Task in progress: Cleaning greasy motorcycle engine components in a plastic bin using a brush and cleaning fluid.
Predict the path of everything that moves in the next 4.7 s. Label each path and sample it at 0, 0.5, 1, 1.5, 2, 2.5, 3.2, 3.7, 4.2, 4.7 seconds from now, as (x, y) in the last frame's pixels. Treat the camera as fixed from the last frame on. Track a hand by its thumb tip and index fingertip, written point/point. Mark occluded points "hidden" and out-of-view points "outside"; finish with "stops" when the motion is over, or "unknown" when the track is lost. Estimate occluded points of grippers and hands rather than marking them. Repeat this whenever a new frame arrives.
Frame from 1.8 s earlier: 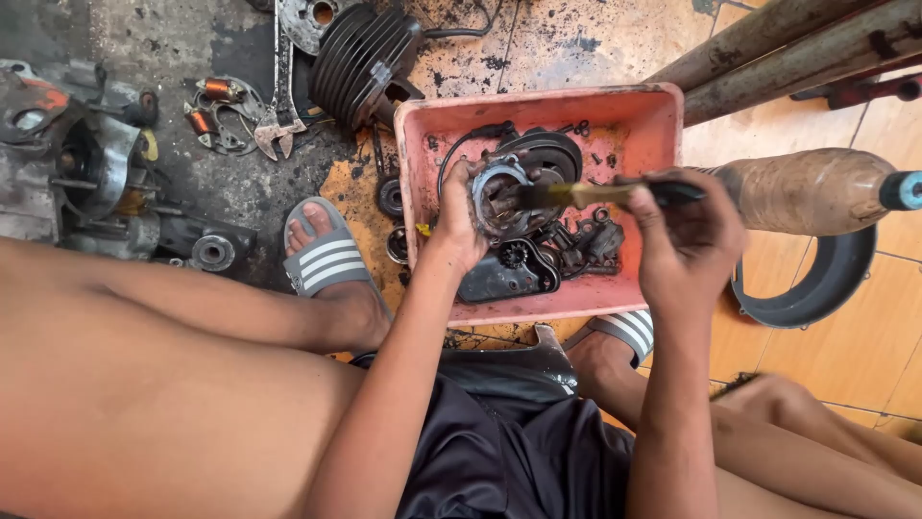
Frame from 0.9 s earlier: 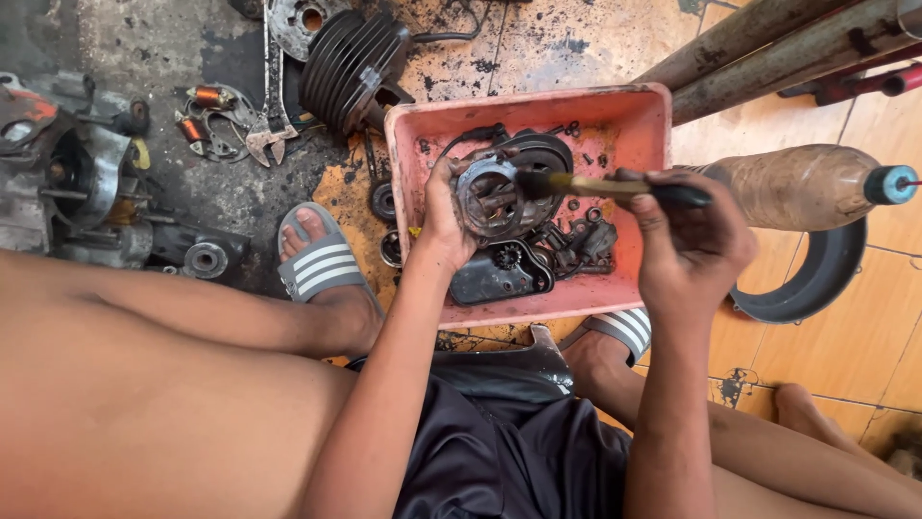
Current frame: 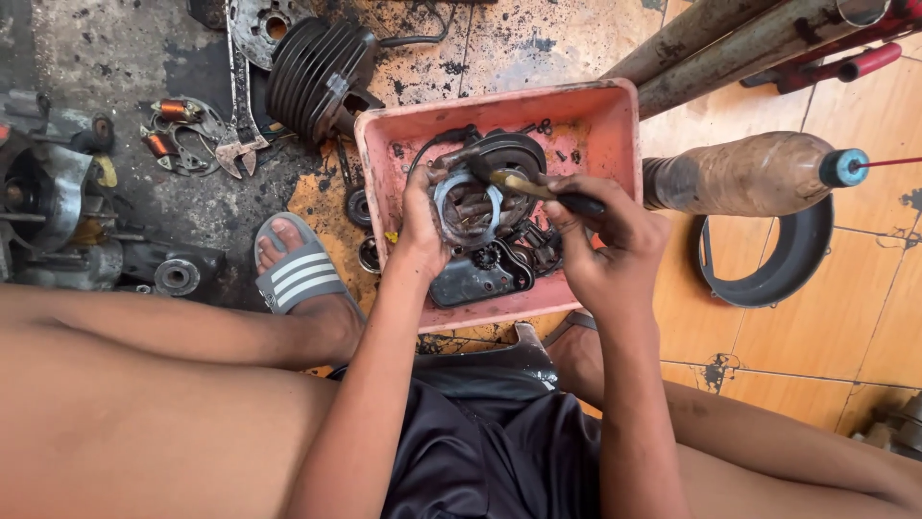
round metal flange ring: (467, 206) (462, 195) (455, 190) (464, 183) (462, 181) (466, 179) (463, 187) (470, 175) (471, 177) (473, 168)
wooden-handled paintbrush: (536, 189) (538, 181) (495, 211) (512, 250) (528, 266) (564, 222) (586, 217) (619, 184) (640, 184) (646, 178)
left hand: (442, 172)/(471, 167) (414, 169)/(441, 159) (438, 166)/(457, 157) (423, 153)/(454, 161) (426, 140)/(466, 152) (429, 134)/(480, 144) (430, 135)/(467, 155) (447, 139)/(437, 145) (457, 145)/(425, 144) (472, 154)/(430, 159)
right hand: (551, 197)/(561, 191) (552, 198)/(560, 195) (499, 236)/(497, 240) (531, 267)/(534, 275) (543, 278)/(544, 287) (614, 221)/(637, 203) (632, 218)/(659, 202) (680, 196)/(695, 187) (699, 183)/(724, 176) (710, 187)/(731, 180)

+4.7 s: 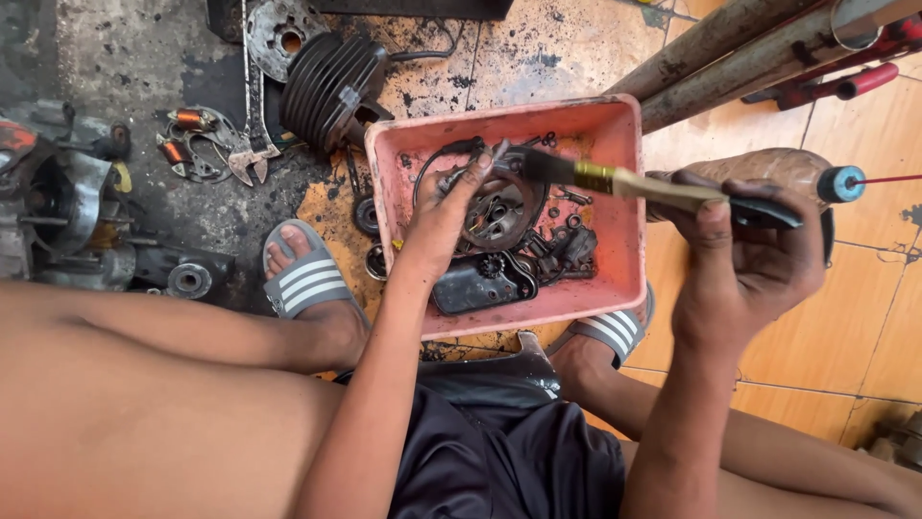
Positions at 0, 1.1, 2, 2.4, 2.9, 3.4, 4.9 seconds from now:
round metal flange ring: (483, 179) (483, 187) (473, 169) (499, 179) (507, 178) (515, 192) (510, 198)
wooden-handled paintbrush: (651, 190) (617, 226) (656, 194) (627, 210) (602, 224) (618, 192) (617, 203)
left hand: (483, 165)/(440, 169) (466, 153)/(439, 156) (477, 159)/(464, 158) (454, 146)/(489, 143) (460, 146)/(492, 148) (449, 146)/(515, 149) (430, 155)/(519, 150)
right hand: (713, 200)/(734, 194) (655, 224)/(678, 207) (719, 217)/(753, 208) (687, 220)/(717, 204) (656, 215)/(677, 204) (677, 192)/(704, 185) (664, 208)/(699, 212)

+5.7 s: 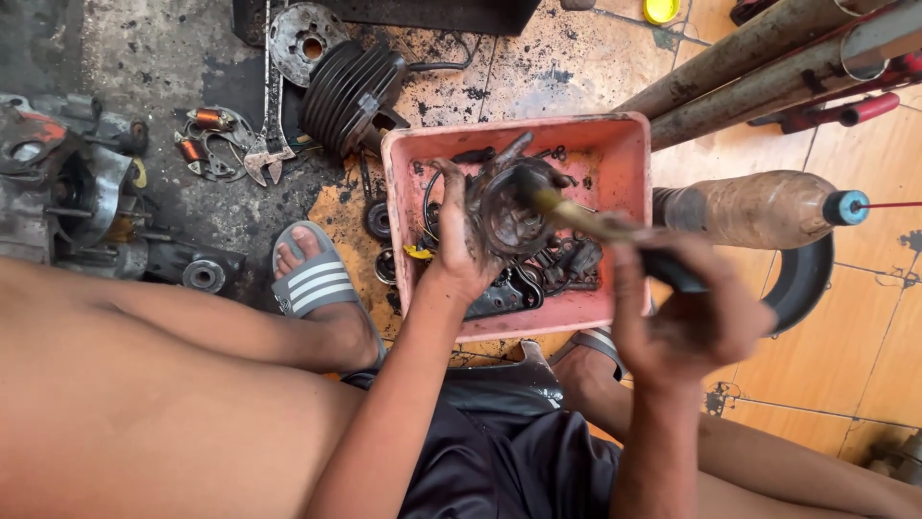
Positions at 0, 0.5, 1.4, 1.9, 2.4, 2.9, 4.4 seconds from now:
round metal flange ring: (519, 206) (516, 200) (515, 202) (513, 199) (515, 205) (508, 202) (491, 192)
wooden-handled paintbrush: (602, 231) (592, 232) (622, 210) (615, 220) (630, 221) (617, 226) (547, 270)
left hand: (448, 158)/(538, 152) (442, 160)/(528, 169) (429, 156)/(529, 158) (430, 151)/(522, 150) (426, 154)/(522, 152) (420, 144)/(521, 144) (456, 148)/(497, 147)
right hand: (622, 238)/(647, 238) (610, 246)/(638, 245) (647, 228)/(692, 236) (638, 248)/(678, 257) (655, 255)/(690, 265) (646, 249)/(690, 251) (538, 274)/(541, 269)

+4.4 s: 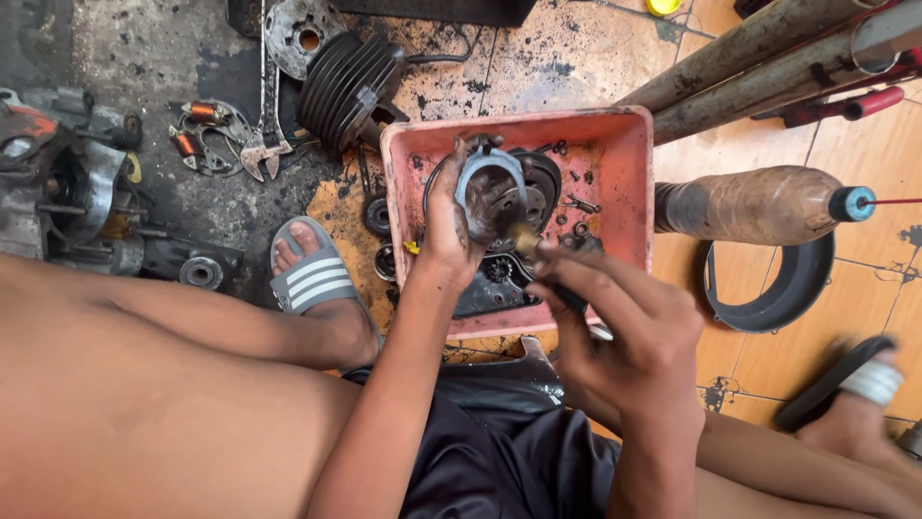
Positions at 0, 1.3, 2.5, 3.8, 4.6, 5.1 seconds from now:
round metal flange ring: (491, 193) (503, 184) (550, 168) (537, 172) (529, 177) (517, 170)
wooden-handled paintbrush: (550, 274) (665, 234) (615, 218) (670, 244) (646, 252) (654, 244)
left hand: (457, 149)/(498, 148) (509, 163)/(518, 169) (501, 183)/(520, 168) (489, 161)/(532, 152) (482, 154)/(525, 149) (407, 134)/(484, 133)
right hand: (542, 279)/(545, 274) (708, 227)/(751, 231) (637, 257)/(644, 265) (692, 268)/(702, 286) (674, 271)/(696, 270) (721, 258)/(757, 253)

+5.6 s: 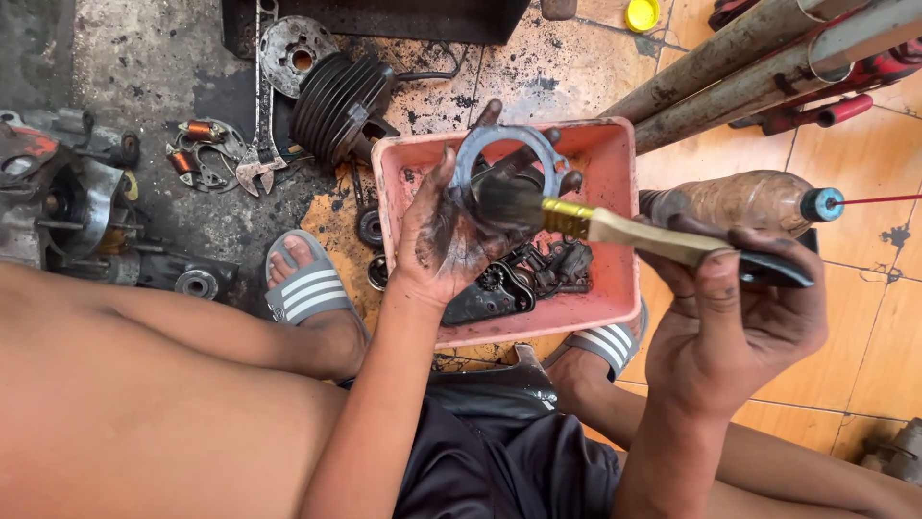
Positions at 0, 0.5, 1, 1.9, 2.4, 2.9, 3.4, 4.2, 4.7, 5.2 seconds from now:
round metal flange ring: (506, 174) (498, 197) (495, 207) (504, 219) (501, 234) (492, 227) (498, 232) (505, 234) stops
wooden-handled paintbrush: (641, 238) (646, 243) (581, 247) hidden hidden (552, 283) (568, 308) (512, 309) (541, 290) (537, 296)
left hand: (451, 157)/(500, 148) (435, 217)/(487, 107) (449, 230)/(450, 229) (442, 243)/(481, 202) (426, 246)/(504, 194) (426, 254)/(502, 199) (432, 244)/(506, 191) (439, 239)/(509, 183) (443, 228)/(521, 182) (424, 251)/(501, 207)
right hand: (719, 257)/(746, 247) (742, 257)/(772, 245) (672, 238)/(686, 228) (700, 251)/(725, 243) (690, 260)/(741, 262) (613, 326)/(619, 335) (558, 366)/(605, 366) (575, 424)/(513, 392) (582, 410)/(545, 375) (597, 425)/(538, 384)

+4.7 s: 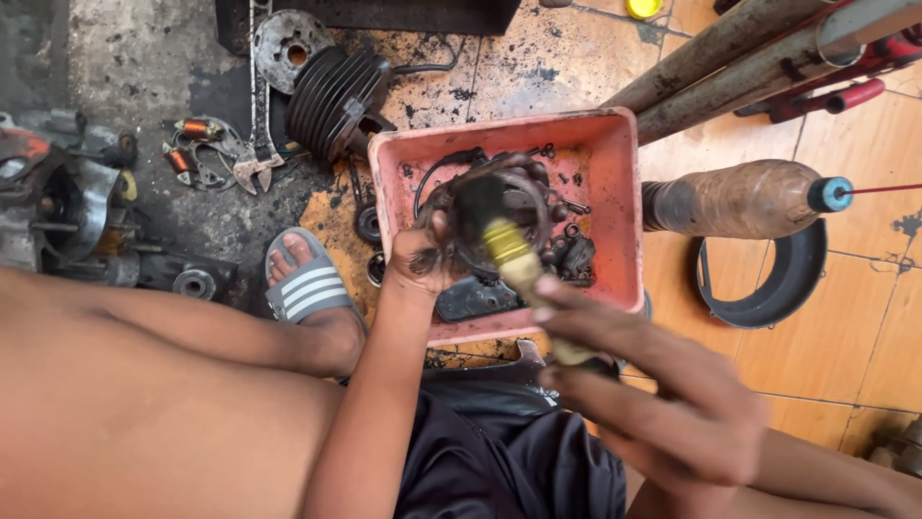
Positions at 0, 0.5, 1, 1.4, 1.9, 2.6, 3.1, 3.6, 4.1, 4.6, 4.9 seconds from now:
round metal flange ring: (501, 219) (507, 221) (499, 216) (487, 212) (497, 219) (484, 195) (497, 215) (496, 215) (491, 201) (451, 164) (427, 157)
wooden-handled paintbrush: (536, 288) (532, 294) (556, 342) (545, 375) (659, 314) (553, 265) (555, 278) (546, 276) stops
plastic bottle with blue cap and red straw: (742, 199) (742, 199) (742, 199) (742, 199) (742, 199) (742, 199) (742, 199) (737, 205) (704, 203) (619, 276) (571, 297)
left hand: (442, 222)/(522, 174) (423, 245)/(502, 199) (448, 223)/(480, 188) (429, 221)/(461, 198) (424, 245)/(512, 164) (438, 159)/(477, 156) (461, 167)/(483, 174) (458, 174)/(485, 194) (456, 165)/(472, 168) (404, 145)/(428, 124) (376, 139)/(415, 92)
right hand: (582, 411)/(545, 373) (598, 427)/(537, 383) (610, 467)/(560, 422) (602, 462)/(560, 427) (724, 329)/(768, 322) (553, 251)/(561, 243) (605, 266)/(621, 263) (668, 197)/(799, 198) (654, 225)/(708, 167) (606, 320)/(599, 253) (555, 337)/(554, 275)

